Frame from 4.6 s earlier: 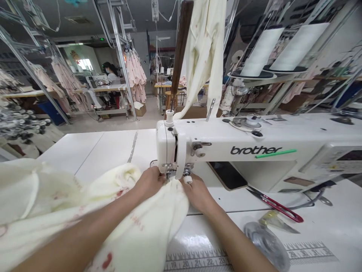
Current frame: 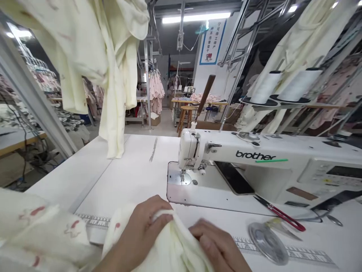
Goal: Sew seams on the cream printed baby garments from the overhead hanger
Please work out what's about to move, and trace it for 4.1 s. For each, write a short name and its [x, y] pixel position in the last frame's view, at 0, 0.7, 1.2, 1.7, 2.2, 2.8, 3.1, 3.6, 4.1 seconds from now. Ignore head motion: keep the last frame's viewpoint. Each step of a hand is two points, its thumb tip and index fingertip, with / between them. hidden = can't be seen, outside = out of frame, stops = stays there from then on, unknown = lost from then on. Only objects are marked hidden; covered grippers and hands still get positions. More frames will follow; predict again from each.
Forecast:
cream printed baby garment: [164, 249] [171, 251] [168, 242] [177, 228] [177, 220] [181, 216] [182, 210] [179, 211] [180, 216]
left hand: [171, 214]/[173, 218] [168, 220]/[181, 226] [167, 208]/[172, 208] [187, 196]/[183, 196] [178, 179]/[180, 181] [179, 176]/[180, 178] [179, 174]/[179, 176] [178, 173]/[179, 176] [180, 172]/[181, 174]
right hand: [196, 231]/[182, 238] [178, 215]/[184, 222] [179, 218]/[182, 224] [189, 193]/[190, 199] [189, 182]/[191, 185] [192, 179]/[192, 182] [194, 180]/[192, 182] [193, 179]/[191, 181] [191, 176]/[190, 178]

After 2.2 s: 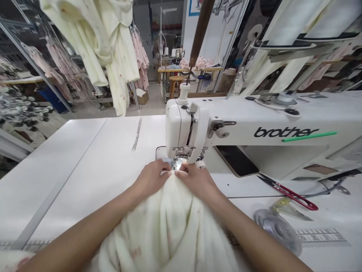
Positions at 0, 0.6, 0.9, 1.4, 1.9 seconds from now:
cream printed baby garment: [169, 227] [173, 218] [174, 210] [171, 211] [172, 217]
left hand: [167, 171]/[170, 174] [169, 166]/[170, 169] [167, 164]/[168, 168] [167, 163]/[168, 167] [169, 161]/[171, 163]
right hand: [181, 172]/[184, 177] [185, 166]/[185, 171] [187, 167]/[185, 171] [186, 166]/[184, 169] [183, 162]/[182, 165]

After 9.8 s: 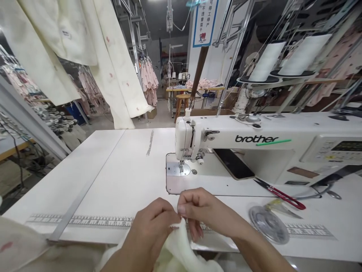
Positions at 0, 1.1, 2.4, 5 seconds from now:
cream printed baby garment: [175, 253] [177, 216] [129, 217] [151, 202]
left hand: [169, 221]/[179, 224] [182, 183]/[178, 184] [111, 142]/[115, 160] [177, 166]/[176, 166]
right hand: [176, 214]/[183, 221] [186, 183]/[187, 192] [193, 180]/[198, 186] [188, 166]/[189, 170]

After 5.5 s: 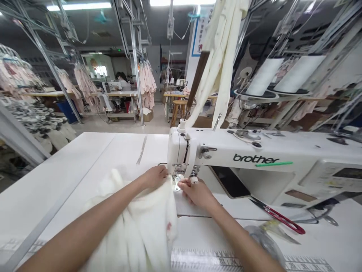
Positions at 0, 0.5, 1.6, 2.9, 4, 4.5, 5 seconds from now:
cream printed baby garment: [136, 227] outside [116, 271] [154, 232] [158, 224] [160, 223] [159, 229]
left hand: [168, 174]/[168, 178] [148, 218]/[151, 217] [161, 243]/[174, 253] [169, 185]/[169, 186] [166, 179]/[170, 182] [167, 178]/[168, 182] [167, 175]/[170, 176]
right hand: [179, 182]/[180, 190] [159, 246]/[155, 243] [167, 241]/[165, 243] [179, 185]/[182, 192] [185, 184]/[183, 188] [185, 182]/[183, 186] [183, 181]/[182, 185]

